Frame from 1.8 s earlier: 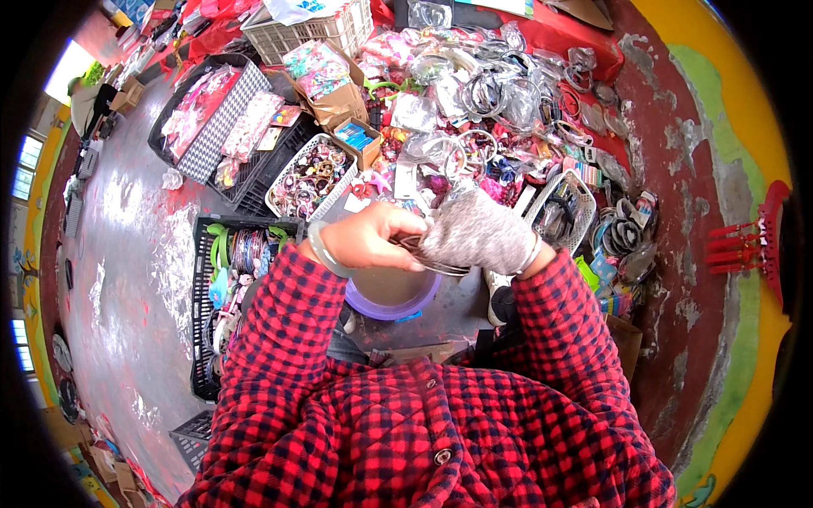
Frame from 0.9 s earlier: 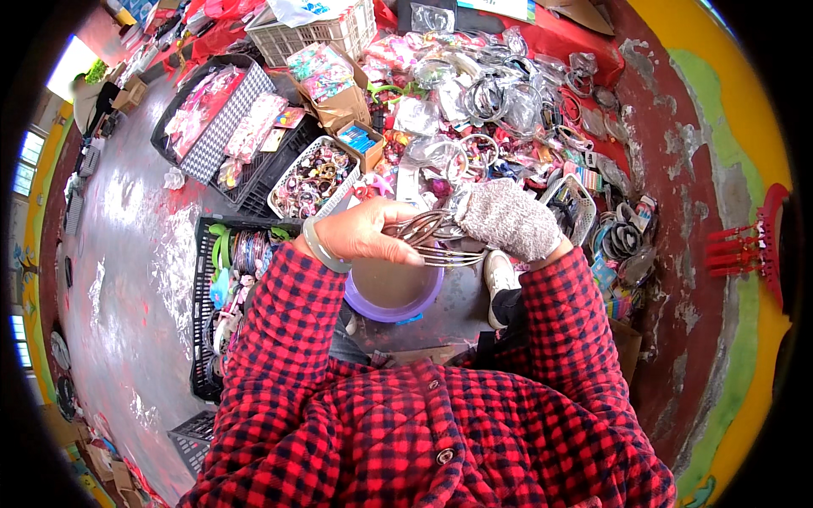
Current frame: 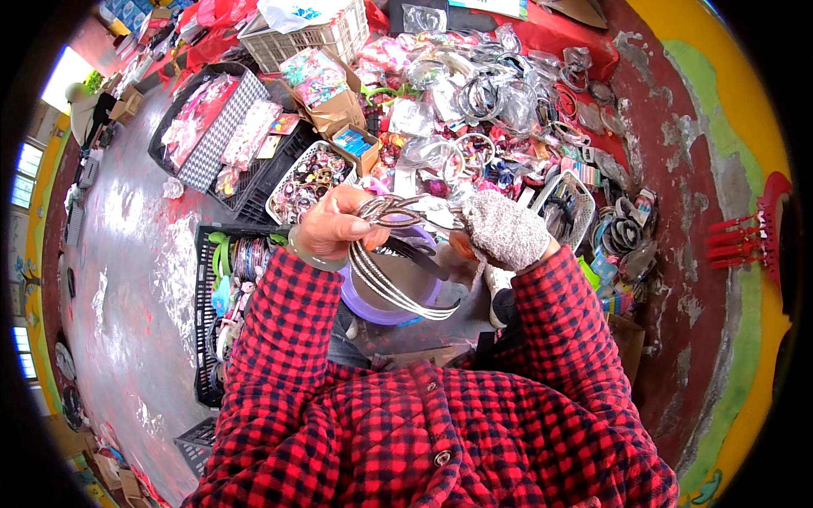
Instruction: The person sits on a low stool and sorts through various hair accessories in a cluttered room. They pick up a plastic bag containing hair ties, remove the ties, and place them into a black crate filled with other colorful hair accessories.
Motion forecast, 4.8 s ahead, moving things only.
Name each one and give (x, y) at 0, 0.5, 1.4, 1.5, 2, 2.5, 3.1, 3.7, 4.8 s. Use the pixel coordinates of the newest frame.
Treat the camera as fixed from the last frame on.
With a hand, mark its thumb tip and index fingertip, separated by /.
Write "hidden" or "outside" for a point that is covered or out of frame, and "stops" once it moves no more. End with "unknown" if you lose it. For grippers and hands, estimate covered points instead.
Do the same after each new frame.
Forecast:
bunch of thin metal headbands: (400, 248) (412, 251) (400, 224) (399, 221) (372, 154) (395, 167) (427, 173) (409, 185) (171, 373)
grey-brown cloth: (500, 231) (490, 227) (511, 212) (509, 212) (521, 190) (478, 206) (483, 208) (469, 213) (453, 311)
left hand: (356, 230)/(381, 239) (397, 247)/(400, 250) (331, 217)/(345, 230) (332, 212)/(344, 226) (319, 143)/(347, 144) (391, 170)/(399, 152) (435, 204)/(439, 178) (449, 211)/(442, 201) (186, 385)/(178, 373)
right hand: (464, 232)/(457, 218) (454, 233)/(442, 218) (476, 206)/(462, 175) (477, 205)/(464, 174) (485, 174)/(487, 152) (472, 157)/(447, 171) (446, 193)/(443, 183) (443, 217)/(431, 182) (426, 297)/(432, 282)

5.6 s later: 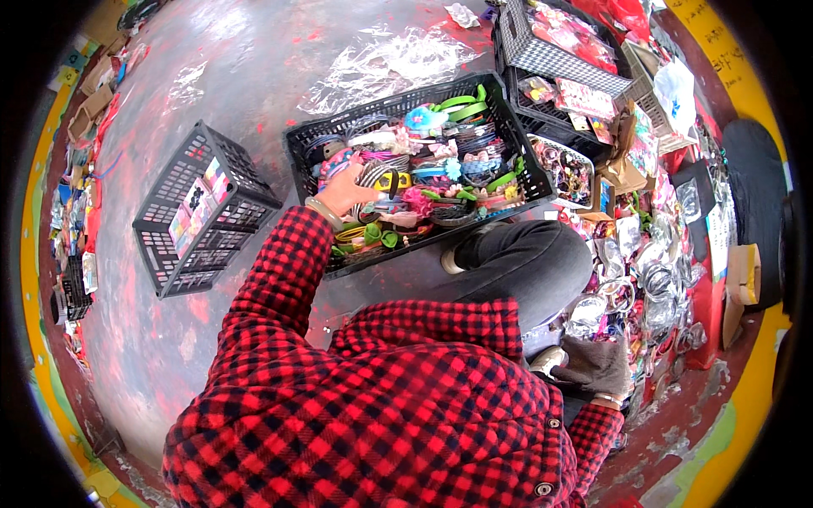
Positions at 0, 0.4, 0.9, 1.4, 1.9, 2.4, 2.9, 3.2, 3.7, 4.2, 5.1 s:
bunch of thin metal headbands: (381, 171) (355, 149) (387, 170) (387, 195) (379, 209) (361, 198) (370, 197) (391, 192) (402, 197) (434, 211) (425, 183)
grey-brown cloth: (594, 363) (595, 360) (596, 357) (597, 359) (596, 361) (597, 361) (595, 360) (601, 367) (617, 377) (605, 366) (600, 356)
left hand: (379, 196)/(380, 175) (364, 163)/(365, 147) (374, 193)/(377, 178) (385, 221)/(384, 198) (368, 221)/(373, 208) (361, 213)/(354, 194) (366, 216)/(360, 197) (388, 216)/(380, 192) (401, 215)/(395, 194) (421, 227)/(430, 210) (420, 203)/(418, 188)
right hand: (563, 369)/(576, 342) (564, 363)/(575, 336) (564, 360)/(576, 332) (567, 362)/(578, 332) (567, 365)/(578, 336) (566, 365)/(578, 335) (567, 365)/(578, 336) (570, 370)/(582, 339) (593, 377)/(603, 354) (581, 367)/(590, 344) (573, 357)/(585, 336)

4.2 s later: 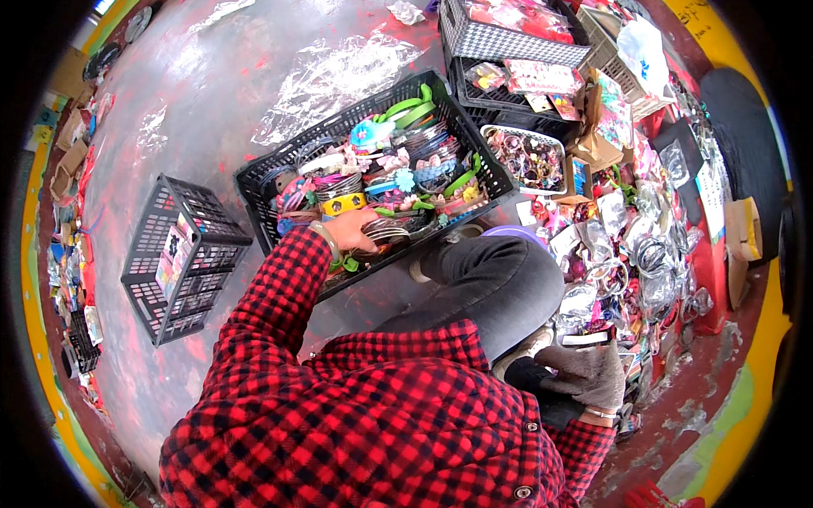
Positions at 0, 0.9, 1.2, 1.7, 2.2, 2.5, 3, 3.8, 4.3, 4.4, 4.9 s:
bunch of thin metal headbands: (385, 231) (370, 204) (340, 179) (293, 195) (277, 163) (274, 177) (360, 247) (270, 163) (274, 176) (277, 183) (299, 194)
grey-brown cloth: (584, 373) (582, 359) (581, 364) (581, 364) (578, 359) (574, 349) (573, 349) (571, 343) stops
left hand: (373, 249)/(381, 230) (368, 226)/(365, 210) (328, 201)/(323, 183) (276, 200)/(270, 185) (265, 175)/(254, 165) (258, 187)/(246, 173) (342, 247)/(344, 237) (268, 172)/(269, 170) (272, 186)/(270, 181) (273, 196)/(272, 190) (298, 204)/(298, 193)
right hand: (557, 377)/(565, 351) (552, 363)/(563, 339) (541, 373)/(558, 342) (544, 365)/(550, 341) (545, 359)/(548, 336) (540, 354)/(542, 332) (543, 352)/(542, 333) (541, 344)/(543, 319) (573, 328)/(565, 313) (553, 333)/(547, 315) (548, 342)/(553, 320)

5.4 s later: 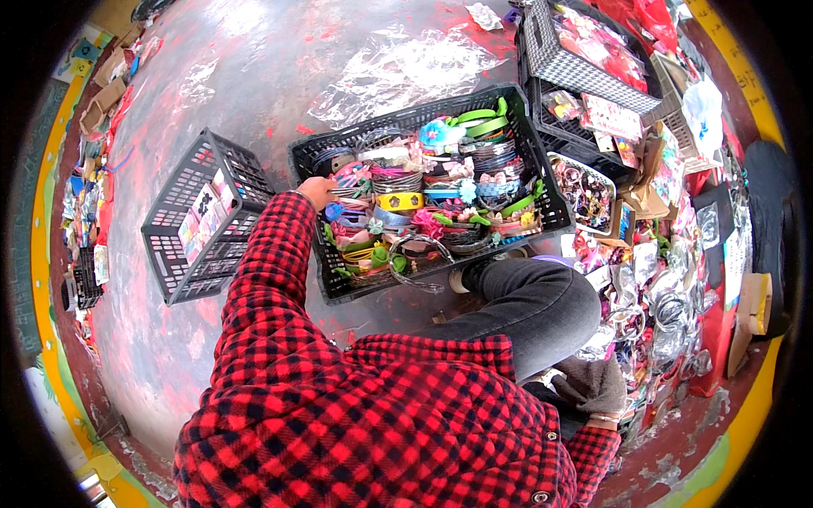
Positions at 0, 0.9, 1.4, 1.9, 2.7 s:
left hand: (335, 199)/(337, 191) (329, 191)/(332, 183) (339, 197)/(340, 186) (341, 184)/(340, 176) (335, 182)/(329, 179)
right hand: (569, 378)/(572, 362) (572, 375)/(575, 368) (598, 363)/(593, 367) (574, 373)/(575, 372) (599, 365)/(589, 371)

